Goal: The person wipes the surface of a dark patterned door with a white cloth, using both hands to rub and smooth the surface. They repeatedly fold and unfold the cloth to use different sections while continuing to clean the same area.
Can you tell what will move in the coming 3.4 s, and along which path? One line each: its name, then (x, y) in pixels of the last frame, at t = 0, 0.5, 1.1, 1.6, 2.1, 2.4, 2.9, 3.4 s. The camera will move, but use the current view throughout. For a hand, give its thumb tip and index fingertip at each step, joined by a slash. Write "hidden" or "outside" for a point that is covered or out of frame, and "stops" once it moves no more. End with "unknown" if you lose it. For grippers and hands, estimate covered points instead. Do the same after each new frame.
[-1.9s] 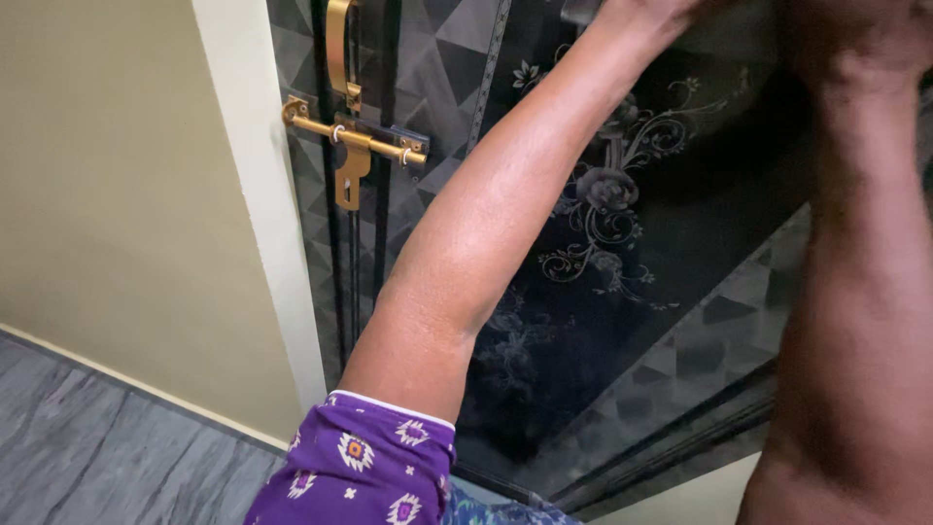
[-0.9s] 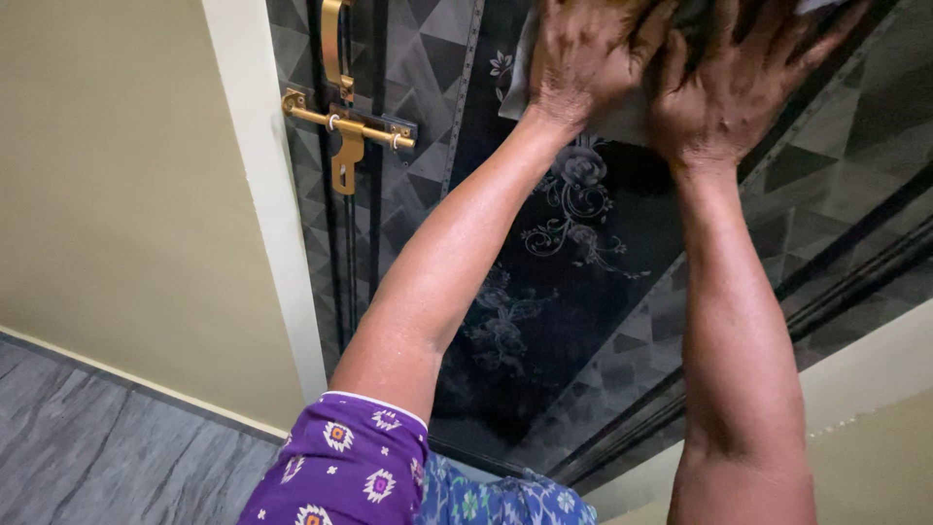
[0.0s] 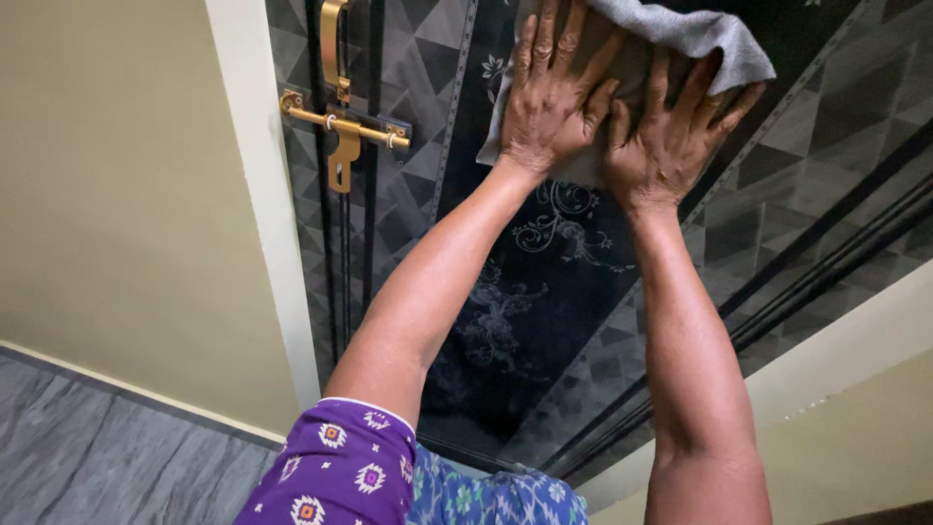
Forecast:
light grey-white cleaning cloth: (627, 80) (612, 106) (591, 144) (581, 178) (565, 210) (552, 232) (546, 249) (595, 196)
left hand: (615, 76)/(622, 22) (605, 104)/(614, 53) (583, 148)/(590, 105) (572, 183)/(579, 143) (564, 219)/(571, 183) (550, 242)/(559, 208) (547, 259)/(554, 230) (578, 198)/(569, 152)
right hand: (618, 108)/(668, 48) (610, 128)/(654, 78) (586, 167)/(629, 128) (573, 201)/(614, 162) (560, 235)/(598, 199) (549, 258)/(582, 223) (547, 272)/(571, 245) (580, 229)/(641, 197)

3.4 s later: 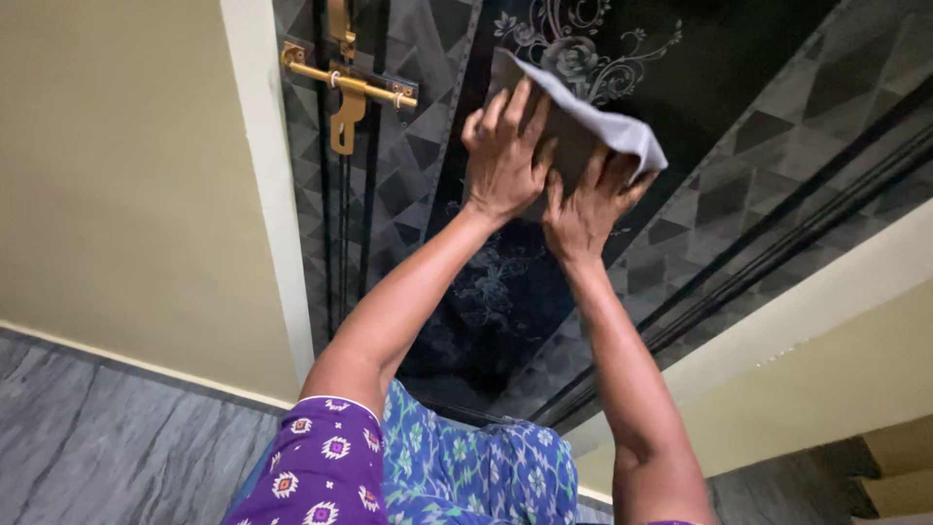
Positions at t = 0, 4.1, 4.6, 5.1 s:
light grey-white cleaning cloth: (569, 139) (572, 69) (572, 71) (558, 100)
right hand: (554, 172)/(612, 139) (598, 29)/outside (569, 65)/(609, 17) (555, 114)/(586, 66)

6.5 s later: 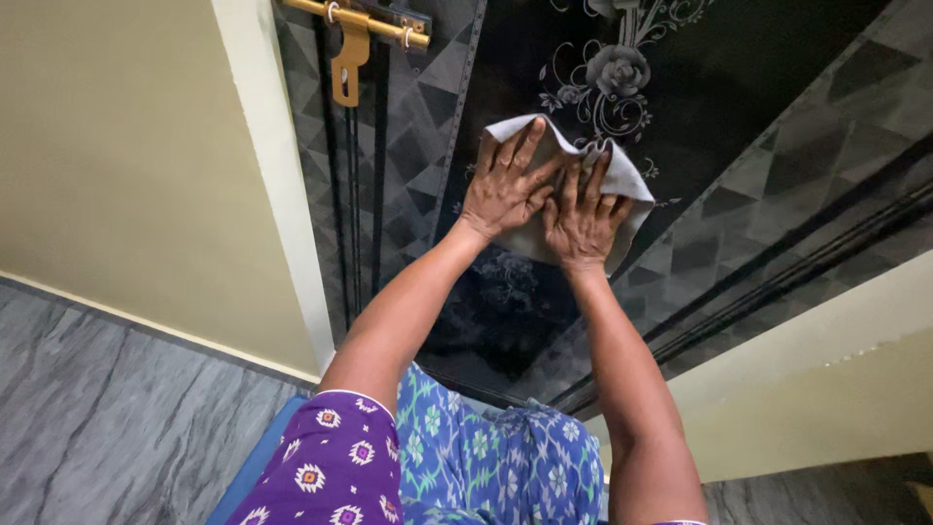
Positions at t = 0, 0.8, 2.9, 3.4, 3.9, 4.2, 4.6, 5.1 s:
light grey-white cleaning cloth: (560, 190) (542, 243) hidden (642, 70) (634, 62) (631, 70) (616, 102) (601, 132)
left hand: (553, 187)/(568, 150) (536, 237)/(545, 210) unknown
right hand: (549, 196)/(577, 160) (535, 249)/(556, 217) unknown

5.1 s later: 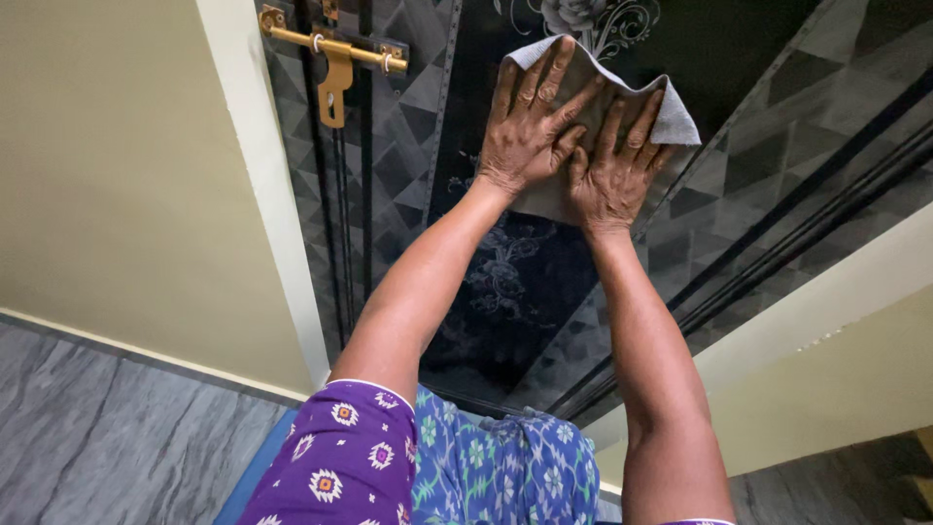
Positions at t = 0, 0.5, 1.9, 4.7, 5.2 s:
light grey-white cleaning cloth: (583, 131) (577, 157) (545, 249) (606, 53) (608, 70)
left hand: (585, 124)/(599, 75) (572, 152)/(591, 111) (538, 254)/(556, 222) unknown
right hand: (578, 143)/(622, 98) (565, 168)/(609, 124) (536, 259)/(563, 227) outside (648, 5)/outside

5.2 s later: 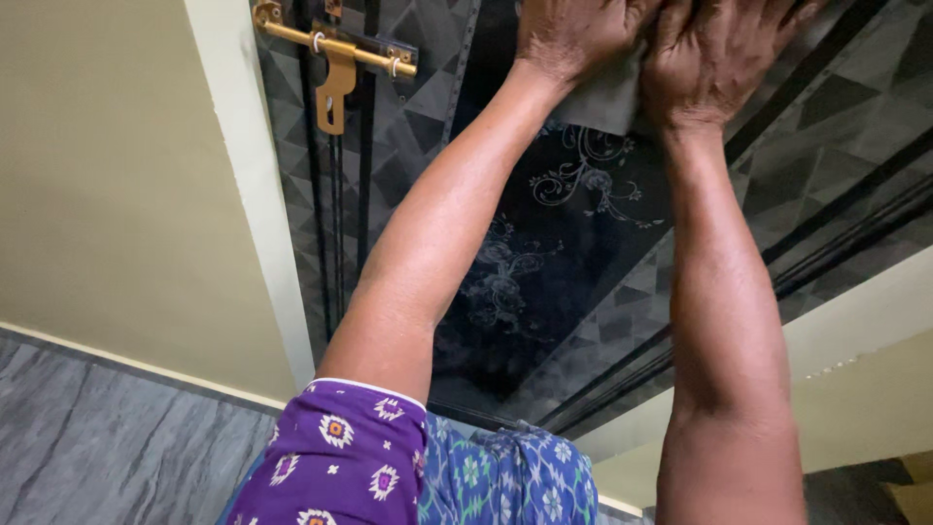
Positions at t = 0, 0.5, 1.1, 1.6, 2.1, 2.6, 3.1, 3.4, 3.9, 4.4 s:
light grey-white cleaning cloth: (630, 61) (636, 44) (645, 58) (632, 89) (613, 118) (576, 165) (572, 200) (557, 268) (541, 316) (535, 328)
right hand: outside (662, 8)/outside (640, 59)/outside (621, 98)/(659, 38) (598, 131)/(637, 74) (568, 178)/(599, 127) (562, 208)/(591, 167) (550, 274)/(567, 240) (535, 339)/(556, 291) (576, 329)/(587, 281)

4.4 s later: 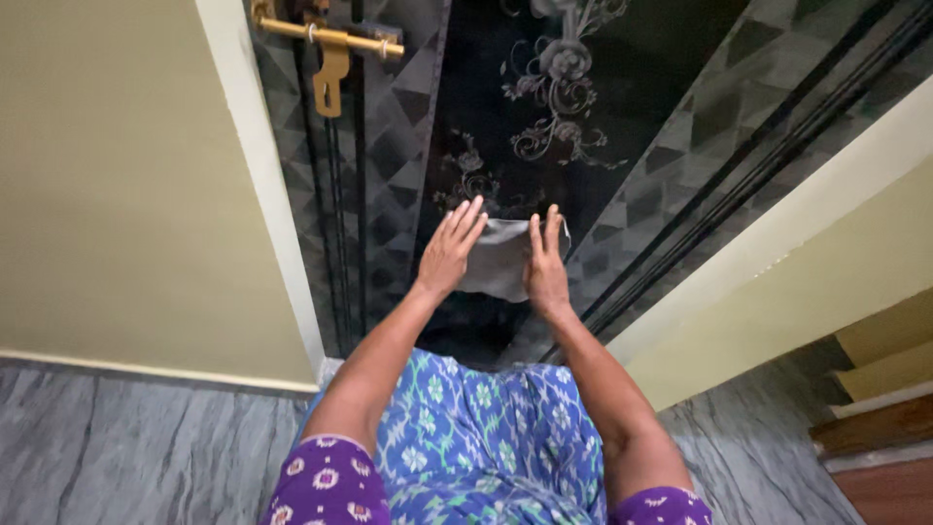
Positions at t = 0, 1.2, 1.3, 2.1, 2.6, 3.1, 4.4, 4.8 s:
light grey-white cleaning cloth: (501, 258) (520, 343) (525, 347) (514, 348) (518, 353) (518, 320) (511, 160) (501, 167)
left hand: (463, 242)/(484, 211) (533, 312)/(546, 305) (542, 318)/(554, 311) (537, 316)/(539, 305) (540, 318)/(544, 301) (470, 314)/(478, 298) (448, 148)/(445, 129) (442, 154)/(438, 137)
right hand: (532, 255)/(535, 215) (715, 343)/(722, 306) (732, 354)/(742, 313) (694, 356)/(776, 299) (549, 329)/(551, 296) (563, 299)/(555, 287) (540, 185)/(560, 175) (522, 199)/(543, 167)

